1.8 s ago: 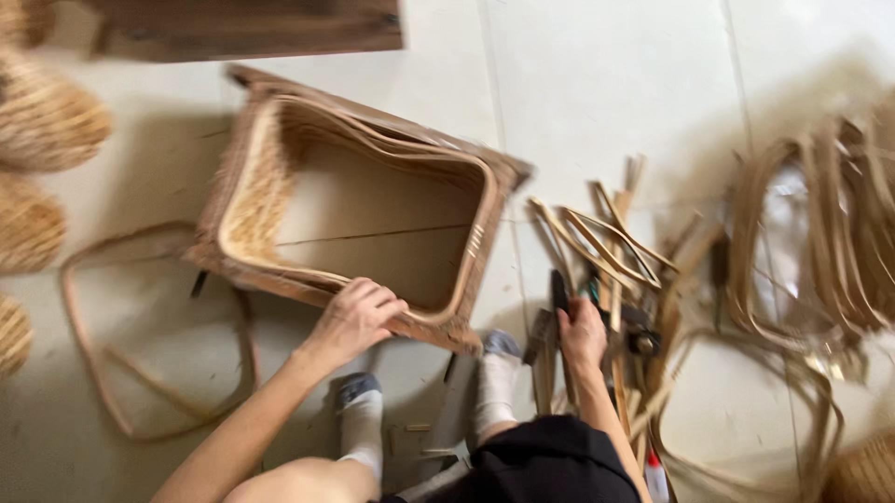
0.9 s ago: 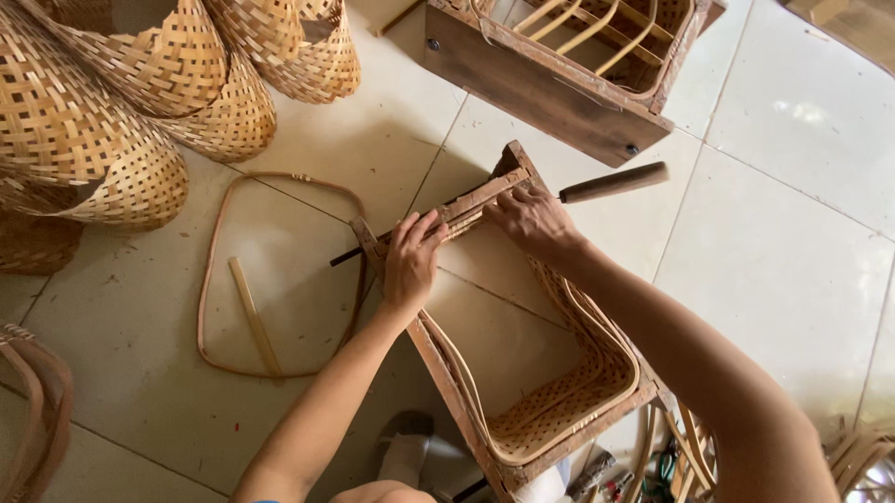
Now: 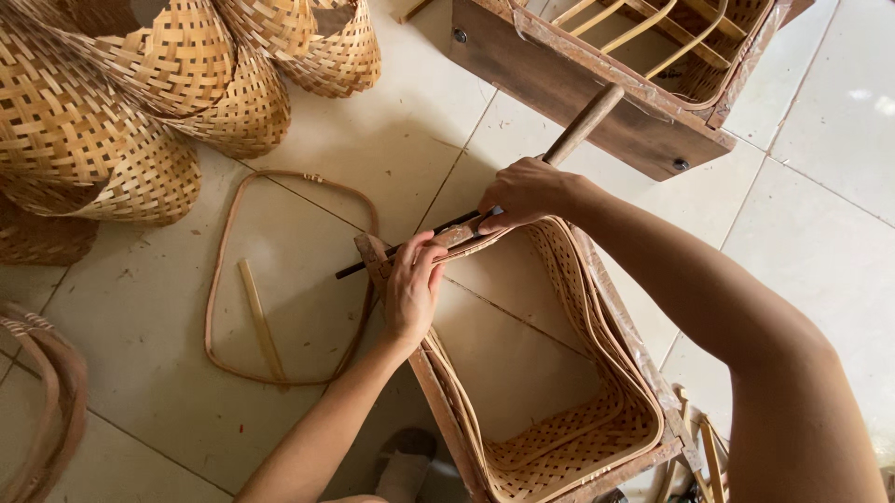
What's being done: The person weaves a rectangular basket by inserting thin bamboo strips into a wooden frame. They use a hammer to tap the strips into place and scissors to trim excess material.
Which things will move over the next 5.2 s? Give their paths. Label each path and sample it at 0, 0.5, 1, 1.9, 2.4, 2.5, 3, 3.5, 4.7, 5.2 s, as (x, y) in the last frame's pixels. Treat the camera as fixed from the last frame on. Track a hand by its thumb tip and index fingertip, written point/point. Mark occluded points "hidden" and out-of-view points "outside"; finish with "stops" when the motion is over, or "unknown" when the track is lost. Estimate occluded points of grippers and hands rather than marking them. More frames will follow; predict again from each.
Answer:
wooden frame with woven basket: (529, 356) (526, 354) (526, 350) (517, 349) (523, 345) (526, 343) (522, 341) (529, 350) (526, 324) (526, 324)
wooden-handled knife: (545, 165) (541, 158) (530, 199) (563, 165) (734, 372) (745, 445) outside outside stops
left hand: (441, 266)/(437, 255) (442, 262)/(433, 253) (442, 261)/(434, 257) (439, 255)/(432, 249) (453, 256)/(462, 238) (458, 261)/(459, 237) outside/(543, 485) outside/(541, 488) (457, 232)/(463, 242) (519, 316)/(520, 316)
right hand: (482, 232)/(490, 225) (492, 228)/(501, 217) (472, 240)/(473, 224) (508, 208)/(504, 198) (667, 289)/(678, 300) (729, 358)/(720, 369) outside outside (498, 214)/(493, 218) (745, 458)/(737, 443)

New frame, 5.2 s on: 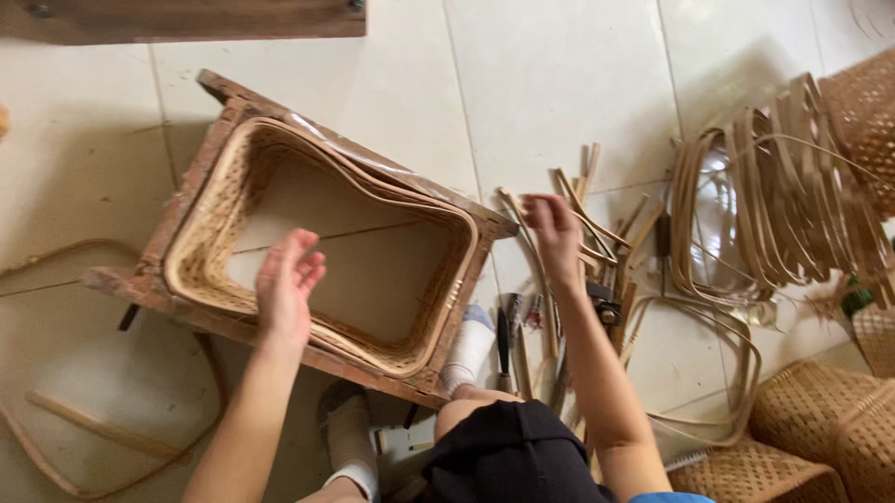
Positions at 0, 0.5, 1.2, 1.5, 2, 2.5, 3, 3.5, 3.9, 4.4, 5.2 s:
flat bamboo strip: hidden (571, 306) (607, 218) (523, 190) (393, 197) (391, 201) (368, 199) (382, 191) (369, 185) (381, 207) (382, 192)
left hand: (293, 244)/(302, 243) (438, 331)/(433, 303) (443, 312)/(437, 295) (451, 279)/(420, 230) (449, 260)/(448, 258) (452, 263)/(452, 262) (445, 260)/(445, 261) (447, 253)/(448, 260) (447, 252)/(448, 259) (447, 257)/(440, 270) (243, 177)/(224, 166)
right hand: (536, 207)/(528, 202) (543, 339)/(559, 333) (689, 240)/(725, 236) (576, 28)/(550, 21) (251, 96)/(265, 95) (234, 99)/(234, 78) (257, 117)/(243, 87) (235, 103)/(252, 97) (261, 104)/(256, 99) (279, 151)/(268, 128) (269, 88)/(284, 100)

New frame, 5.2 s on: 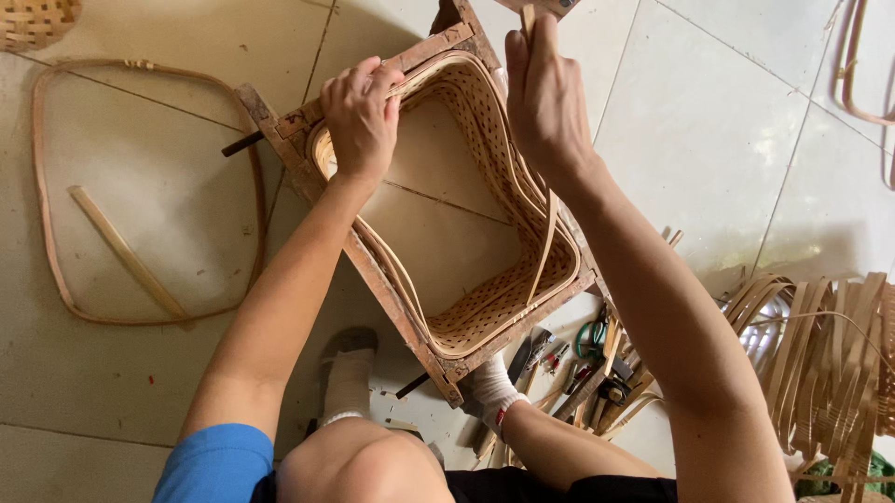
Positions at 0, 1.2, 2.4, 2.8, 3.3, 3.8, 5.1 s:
flat bamboo strip: (551, 193) (501, 175) (503, 200) (521, 163) stops
arched bamboo strip: hidden hidden hidden hidden (606, 349) hidden (495, 218)
left hand: (395, 95)/(391, 74) (386, 80)/(383, 65) (385, 74)/(379, 68) (380, 76)/(379, 69) (410, 171)/(415, 139) (485, 346)/(491, 326) (512, 286)/(512, 276)
right hand: (524, 40)/(519, 57) (459, 102)/(459, 73) (450, 119)/(448, 86) (561, 171)/(560, 139) (599, 366)/(616, 356) (894, 391)/(876, 388) (449, 91)/(458, 55)

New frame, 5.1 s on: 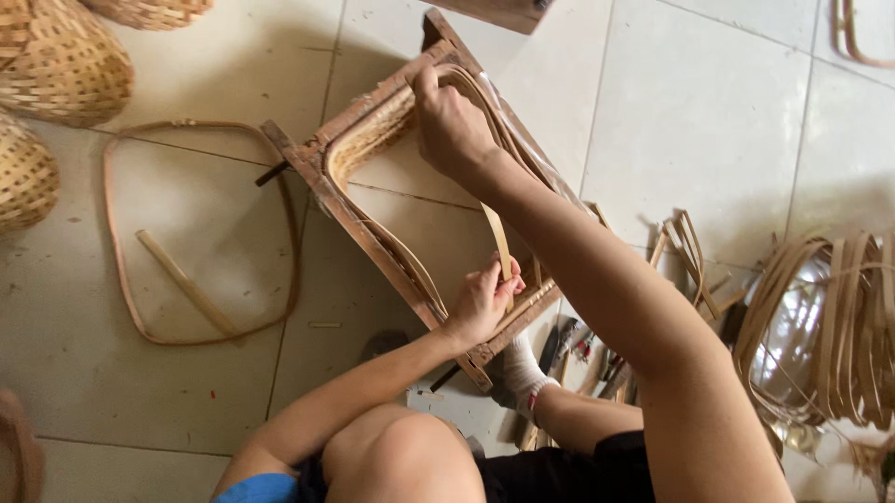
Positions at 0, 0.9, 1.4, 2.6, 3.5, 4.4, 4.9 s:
wooden frame with woven basket: (436, 203) (436, 203) (436, 203) (493, 200) (490, 204) (511, 199) (511, 199)
flat bamboo strip: (507, 160) (507, 160) (507, 160) (507, 160) (507, 160) (507, 160) (502, 141)
arched bamboo strip: (492, 217) (484, 225) (492, 189) stops
claw hammer: hidden hidden hidden (629, 395) (655, 330) (670, 276) (688, 225)
left hand: (515, 275)/(514, 267) (508, 268)/(502, 263) (468, 275)/(472, 238) (510, 305)/(519, 260) (498, 309)/(507, 268) (503, 297)/(506, 255) (474, 140)/(472, 142)
right hand: (430, 110)/(433, 78) (405, 147)/(399, 135) (561, 307)/(556, 302) (599, 397)/(613, 397) (617, 336)/(630, 318) (628, 297)/(611, 261) (626, 272)/(645, 233)

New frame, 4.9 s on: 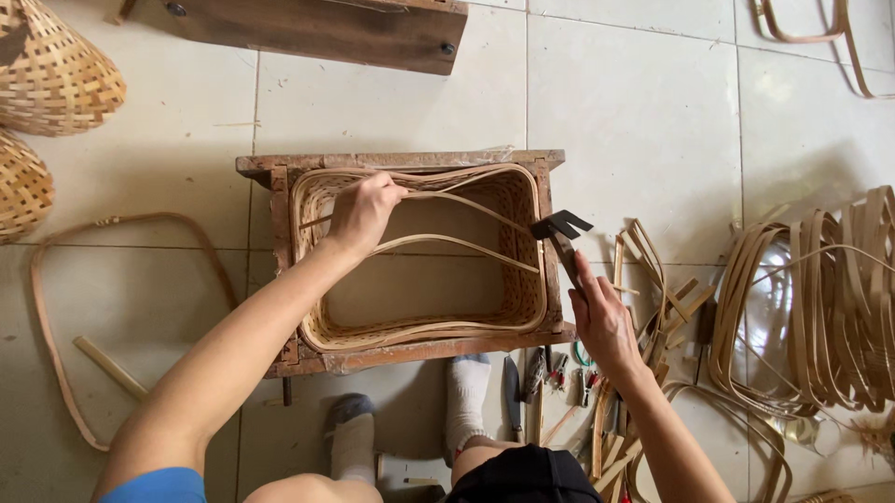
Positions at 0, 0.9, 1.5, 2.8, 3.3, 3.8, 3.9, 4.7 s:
flat bamboo strip: (424, 194) (433, 210) (431, 204) (426, 196) (420, 199) (421, 199) (424, 192) (423, 228)
claw hammer: (571, 263) (551, 308) (606, 344) (518, 384) stops
left hand: (400, 197)/(398, 200) (422, 193)/(416, 191) (366, 192)/(368, 189) (403, 204)/(400, 202) (400, 203)/(399, 200) (401, 201)/(399, 199) (400, 202)/(398, 200) (325, 179)/(321, 174)
right hand: (576, 297)/(581, 257) (562, 325)/(571, 293) (600, 360)/(617, 358) (446, 188)/(428, 160) (447, 189)/(428, 162) (465, 191)/(467, 176) (468, 196)/(476, 191) (435, 196)/(438, 188)

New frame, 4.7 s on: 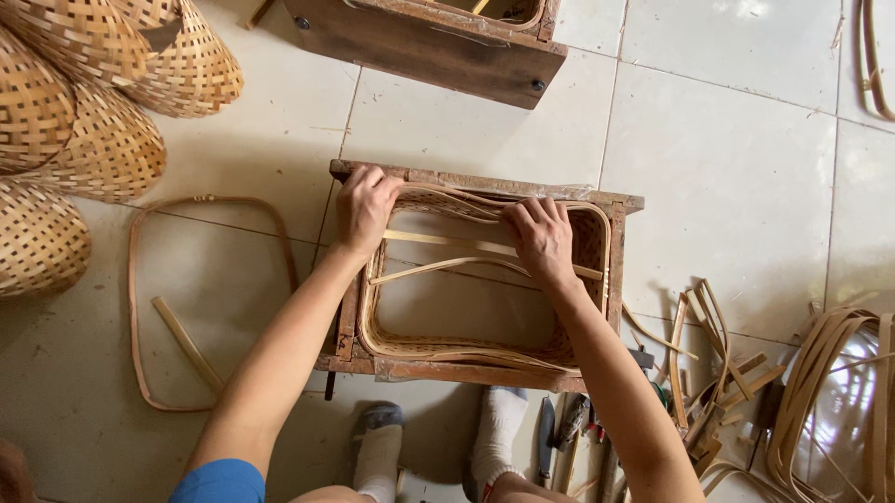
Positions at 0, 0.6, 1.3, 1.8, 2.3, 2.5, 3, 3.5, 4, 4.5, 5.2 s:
claw hammer: (610, 458) (610, 458) (643, 390) (654, 271) (643, 279) (655, 368) (465, 368) (389, 355) (677, 457) (625, 467) (634, 471)
short curved bamboo strip: (653, 337) (653, 337) (653, 337) (653, 337) (653, 337) (653, 337) (653, 337) (653, 337) (653, 337) (653, 337) (674, 315)
left hand: (398, 187)/(397, 182) (444, 221)/(445, 189) (532, 222)/(505, 183) (531, 224)/(507, 185) (535, 231)/(521, 177) (522, 349)/(518, 290) (519, 375)/(512, 344) (518, 372)/(517, 340) (501, 394)/(515, 349) (509, 401)/(518, 354) (508, 396)/(516, 357)
right hand: (504, 218)/(508, 211) (611, 273)/(616, 257) (632, 399)/(648, 398) (646, 294)/(655, 278) (640, 301)/(641, 282) (658, 394)/(654, 352) (510, 375)/(501, 334) (449, 354)/(429, 313) (655, 456)/(672, 436) (602, 475)/(622, 461) (638, 270)/(636, 270)

